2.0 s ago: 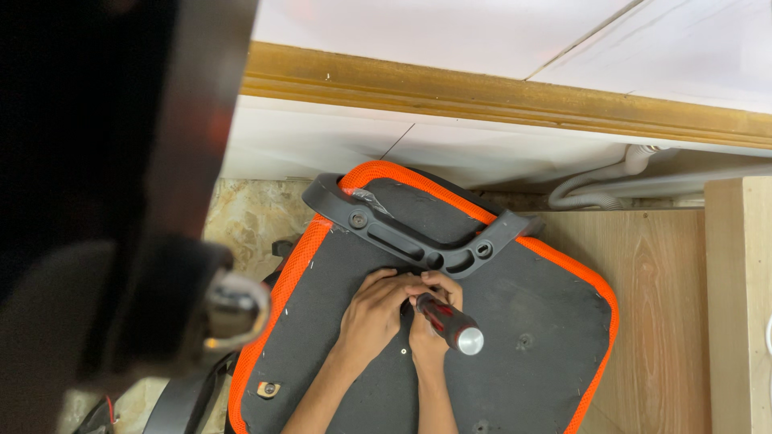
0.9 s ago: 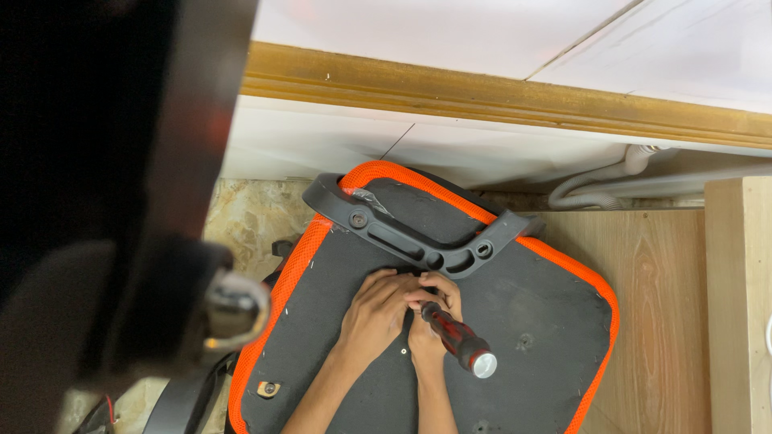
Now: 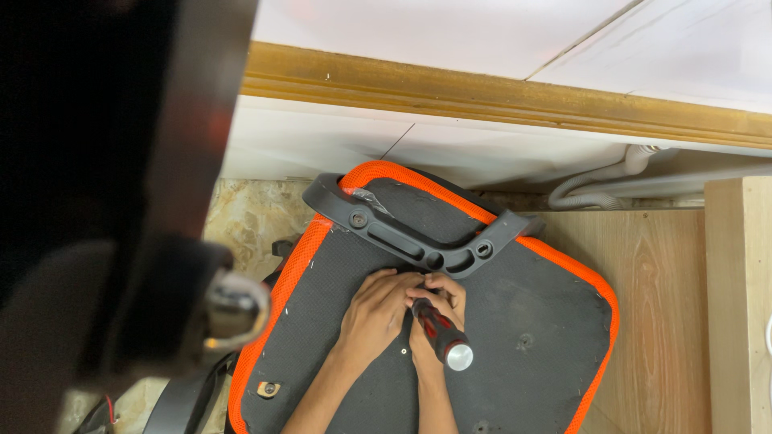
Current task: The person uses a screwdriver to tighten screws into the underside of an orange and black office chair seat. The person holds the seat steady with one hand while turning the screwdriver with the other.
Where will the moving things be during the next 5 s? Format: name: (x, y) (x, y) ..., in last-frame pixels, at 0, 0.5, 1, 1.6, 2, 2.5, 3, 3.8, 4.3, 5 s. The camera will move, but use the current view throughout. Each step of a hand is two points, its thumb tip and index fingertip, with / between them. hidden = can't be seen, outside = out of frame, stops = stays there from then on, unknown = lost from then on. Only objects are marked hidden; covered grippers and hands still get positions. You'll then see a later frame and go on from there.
red and black screwdriver: (437, 327) (452, 328) (447, 327) (449, 326) (442, 318) (449, 327) (454, 323) (451, 322) (448, 323) (462, 326)

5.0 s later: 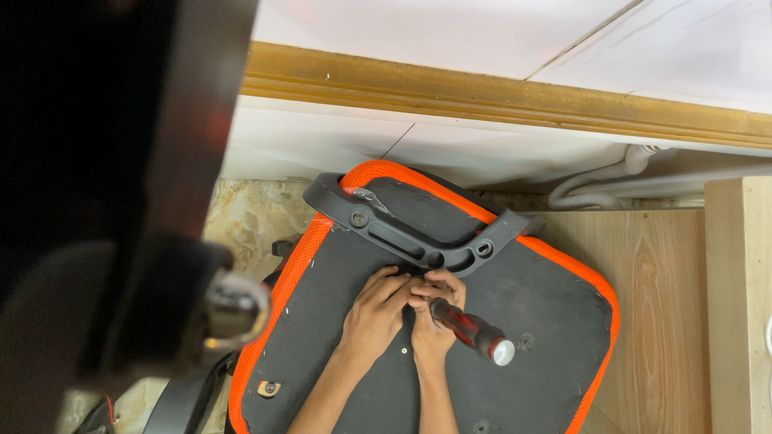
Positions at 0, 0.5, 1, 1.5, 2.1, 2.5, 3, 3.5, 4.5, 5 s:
red and black screwdriver: (462, 325) (459, 312) (437, 313) (433, 317) (452, 331) (434, 319) (448, 316) (474, 332) (401, 304) (500, 335)
left hand: (406, 296)/(414, 280) (404, 291)/(416, 277) (399, 294)/(410, 280) (400, 293)/(411, 278) (403, 296)/(419, 285) (400, 293)/(415, 282) (401, 290)/(414, 281) (390, 284)/(398, 273) (408, 323)/(413, 315) (416, 337)/(422, 330)
right hand: (409, 298)/(413, 291) (412, 295)/(413, 286) (408, 294)/(420, 280) (407, 293)/(412, 284) (409, 294)/(409, 292) (410, 294)/(410, 288) (415, 292)/(419, 283) (417, 299)/(422, 297) (418, 302)/(414, 305) (456, 318)/(450, 309)

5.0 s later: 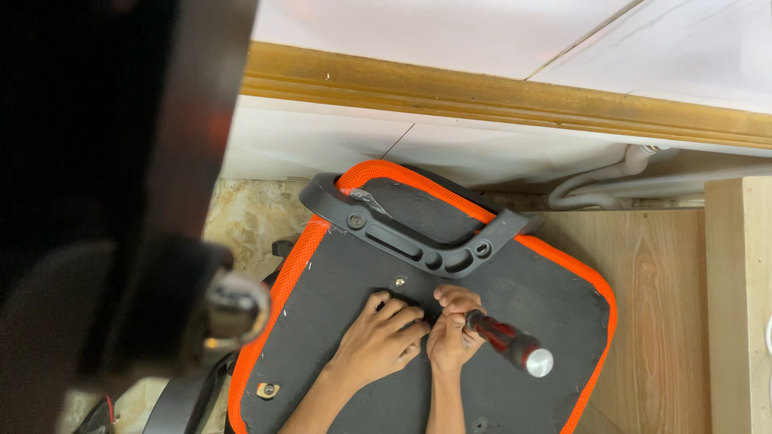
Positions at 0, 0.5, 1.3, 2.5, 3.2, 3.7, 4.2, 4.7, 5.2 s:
red and black screwdriver: (498, 336) (489, 309) (470, 314) (434, 321) (455, 322) (439, 323) (439, 327) (444, 322) (431, 326)
left hand: (414, 338)/(420, 330) (392, 290)/(395, 271) (392, 287)/(396, 271) (395, 292)/(402, 280) (397, 290)/(407, 280) (396, 289)/(405, 280) (396, 290)/(405, 280) (398, 291)/(404, 280) (401, 293)/(405, 279)
right hand: (455, 319)/(449, 310) (431, 291)/(427, 290) (419, 287)/(415, 286) (407, 291)/(402, 289) (403, 291)/(409, 287) (403, 293)/(403, 295) (400, 295)/(404, 293) (406, 294)/(403, 290) (399, 293)/(407, 292)

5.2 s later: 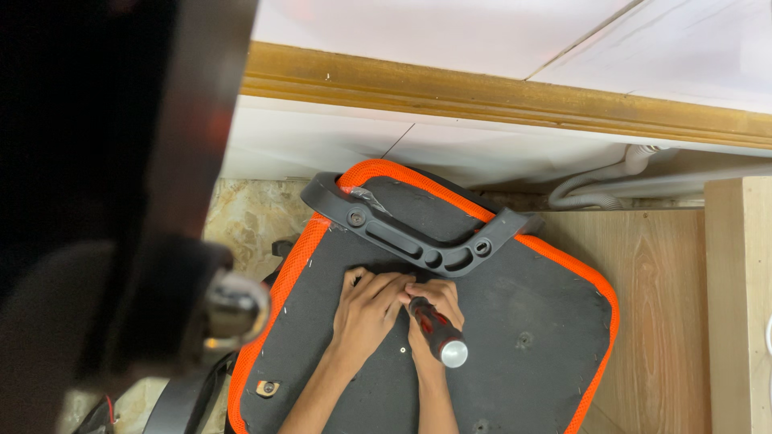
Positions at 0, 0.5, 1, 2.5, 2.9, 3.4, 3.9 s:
red and black screwdriver: (433, 325) (426, 333) (426, 331) (444, 330) (453, 328) (443, 330) (457, 327)

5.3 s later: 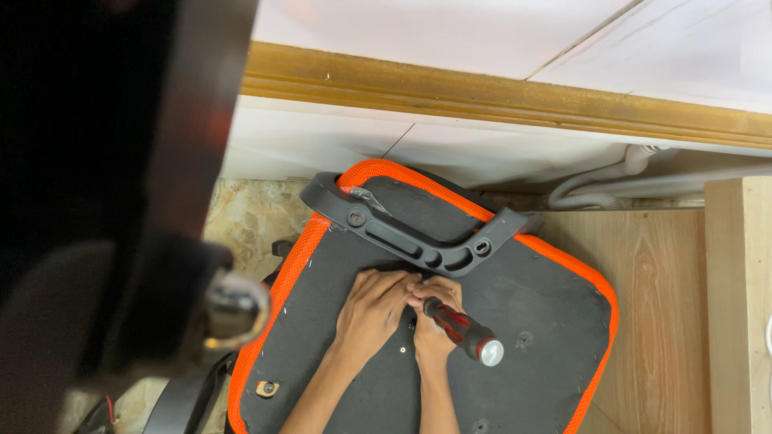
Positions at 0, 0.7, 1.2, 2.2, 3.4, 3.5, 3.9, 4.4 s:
red and black screwdriver: (455, 325) (442, 328) (446, 330) (441, 329) (482, 330) (481, 327) (455, 333) (442, 324)

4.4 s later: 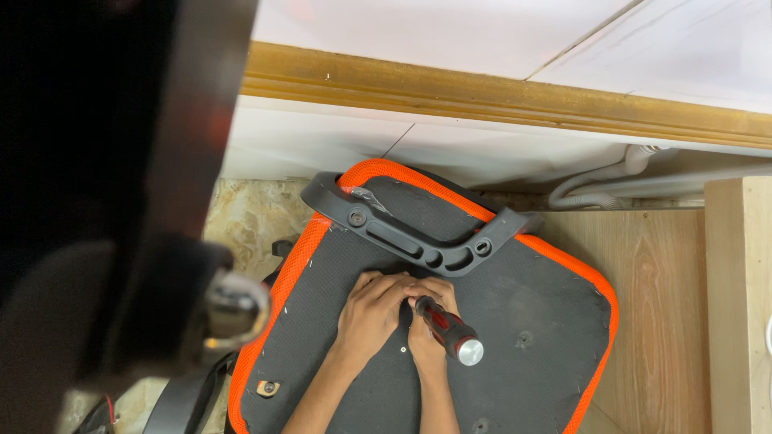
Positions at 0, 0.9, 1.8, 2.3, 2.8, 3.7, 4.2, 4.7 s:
red and black screwdriver: (443, 324) (448, 330) (440, 330) (448, 334) (465, 333) (453, 328) (451, 329) (454, 334)

